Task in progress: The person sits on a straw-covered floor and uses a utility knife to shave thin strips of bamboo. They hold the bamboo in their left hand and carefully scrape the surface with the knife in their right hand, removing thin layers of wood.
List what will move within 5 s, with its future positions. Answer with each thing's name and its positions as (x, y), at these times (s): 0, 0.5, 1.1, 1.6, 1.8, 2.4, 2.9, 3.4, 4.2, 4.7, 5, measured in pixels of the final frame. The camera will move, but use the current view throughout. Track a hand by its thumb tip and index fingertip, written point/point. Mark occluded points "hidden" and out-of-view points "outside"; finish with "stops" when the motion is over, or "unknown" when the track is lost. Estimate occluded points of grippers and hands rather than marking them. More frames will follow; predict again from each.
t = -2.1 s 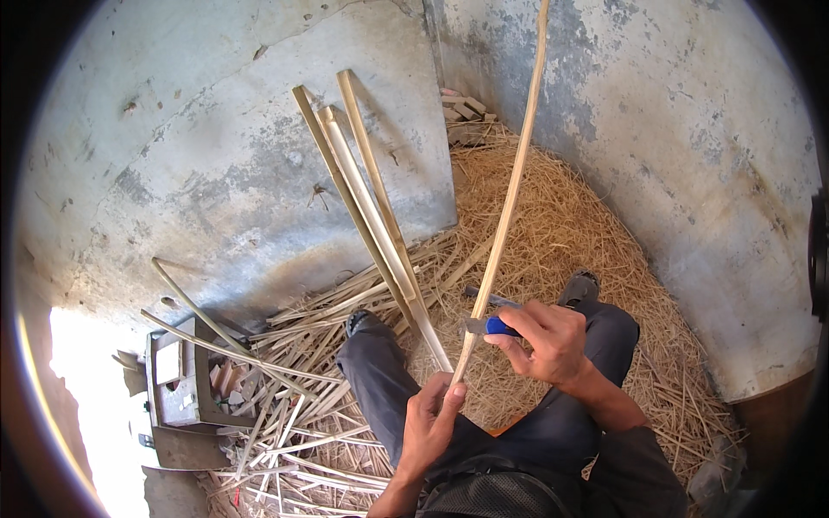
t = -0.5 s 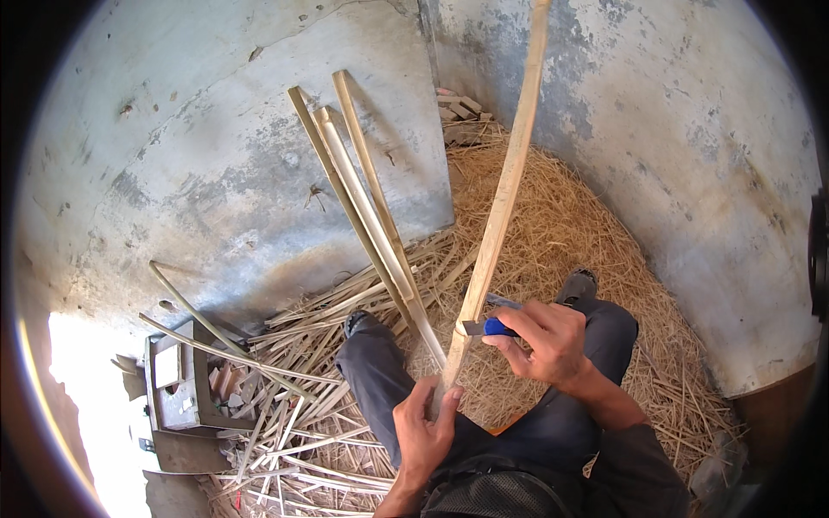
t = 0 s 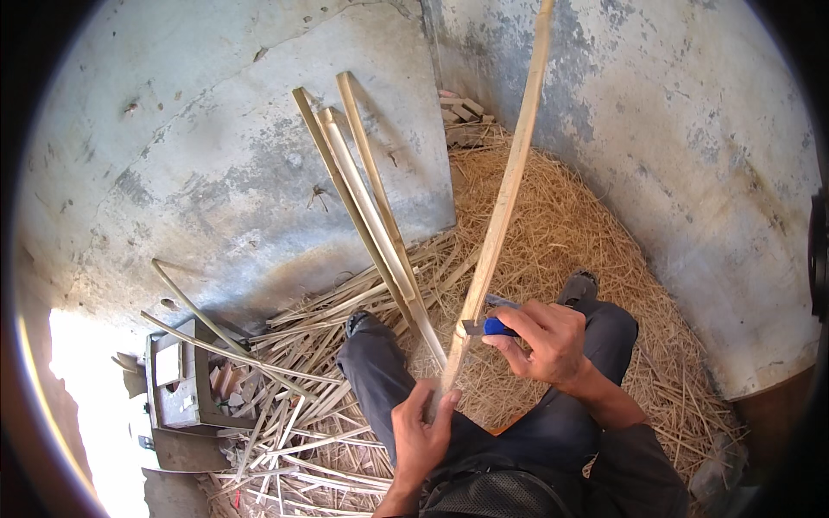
long pale bamboo strip: (497, 227) (499, 226) (496, 232) (496, 232) (499, 232) (491, 238) (491, 242) (494, 245) (512, 242) (477, 243) (436, 235)
blue-handled utility knife: (496, 326) (498, 324) (499, 319) (502, 310) (502, 311) (505, 303) (506, 299) (512, 293) (510, 295) (524, 321) (540, 285)
left hand: (456, 390)/(446, 388) (459, 396)/(450, 395) (450, 390)/(442, 391) (454, 389)/(446, 389) (459, 396)/(456, 398) (450, 390)/(444, 393) (450, 395)/(442, 395) (453, 396)/(443, 397) (441, 394)/(462, 418) (447, 393)/(442, 402) (426, 377)/(414, 385)
right hand: (486, 339)/(499, 317) (488, 334)/(499, 312) (489, 332)/(501, 310) (491, 324)/(504, 302) (493, 322)/(506, 301) (496, 316)/(508, 295) (496, 313)/(510, 293) (502, 305)/(516, 286) (500, 307)/(515, 287) (511, 313)/(518, 302) (517, 293)/(509, 270)

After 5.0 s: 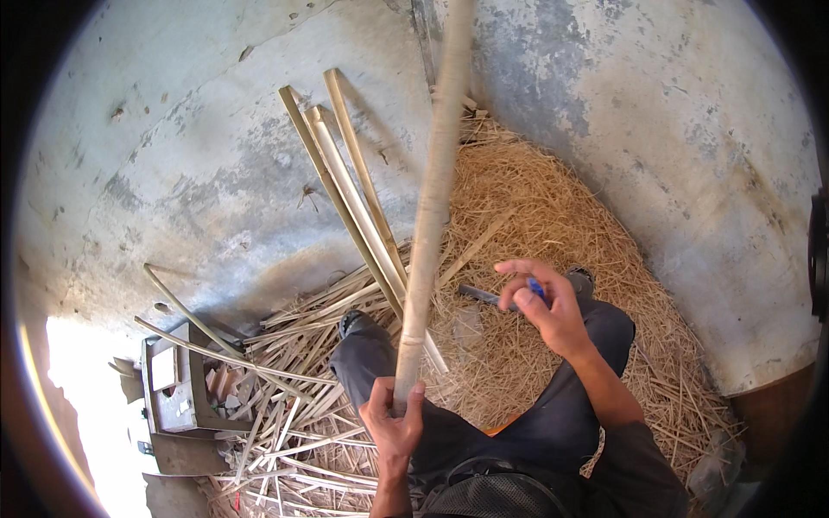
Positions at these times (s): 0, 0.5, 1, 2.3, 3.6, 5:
long pale bamboo strip: (427, 236) (489, 240) (482, 231) (380, 219) (463, 214) (472, 206)
blue-handled utility knife: (535, 289) (504, 308) (498, 304) (543, 300) (506, 273) (478, 318)
left hand: (419, 381)/(407, 390) (446, 382)/(427, 375) (459, 350)/(443, 345) (368, 372)/(394, 385) (425, 358)/(449, 380) (462, 339)/(455, 341)
right hand: (511, 297)/(503, 272) (480, 313)/(483, 311) (481, 311)/(480, 304) (519, 317)/(528, 297) (500, 286)/(499, 263) (476, 330)/(480, 308)

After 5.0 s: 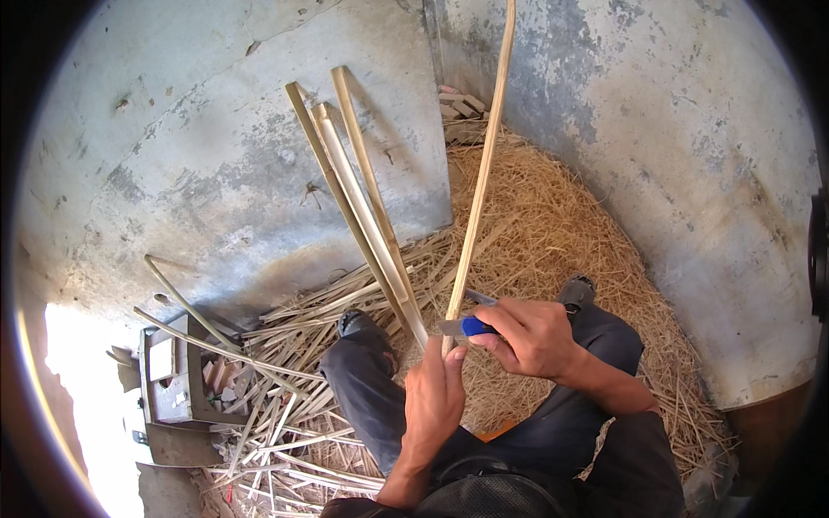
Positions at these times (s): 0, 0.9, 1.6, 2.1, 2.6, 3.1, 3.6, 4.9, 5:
long pale bamboo strip: (475, 212) (475, 214) (486, 221) (473, 218) (472, 218) (477, 222) (476, 225) (440, 250) (436, 239)
blue-handled utility knife: (477, 326) (479, 327) (540, 259) (474, 331) (473, 326) (479, 315) (477, 311) (487, 332) (476, 330)
left hand: (460, 346)/(453, 348) (456, 352)/(450, 359) (459, 360)/(457, 368) (455, 352)/(448, 362) (457, 354)/(448, 362) (457, 356)/(447, 362) (452, 363)/(441, 368) (403, 393)/(421, 419) (395, 389)/(419, 416)
right hand: (474, 339)/(480, 317) (478, 339)/(480, 316) (528, 267)/(534, 251) (473, 344)/(477, 322) (474, 339)/(478, 318) (478, 327)/(481, 305) (476, 323)/(483, 301) (481, 344)/(486, 338) (469, 339)/(475, 327)

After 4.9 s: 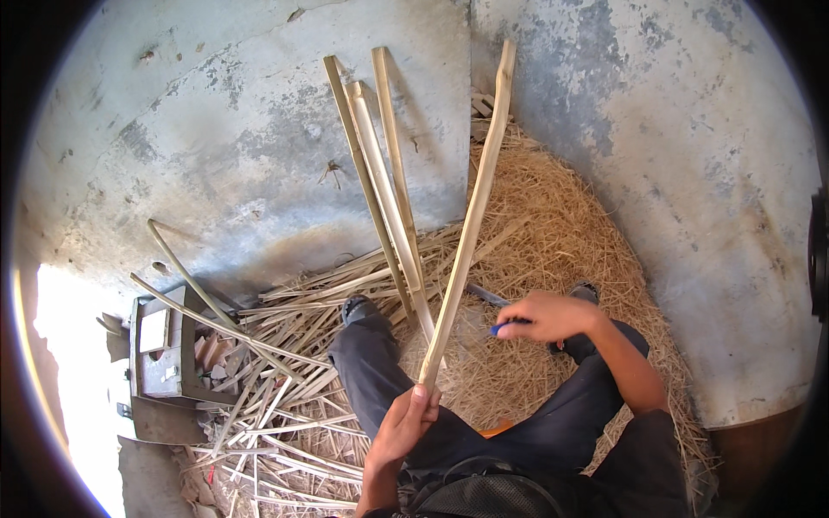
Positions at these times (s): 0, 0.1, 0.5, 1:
long pale bamboo strip: (469, 240) (467, 228) (480, 225) (495, 225)
blue-handled utility knife: (505, 325) (498, 322) (480, 345) (486, 341)
left hand: (420, 381)/(435, 409) (415, 377)/(434, 406) (435, 363)/(453, 388) (464, 364)/(459, 363)
right hand: (500, 337)/(503, 331) (493, 330)/(496, 319) (476, 358)/(483, 336) (481, 355)/(491, 333)

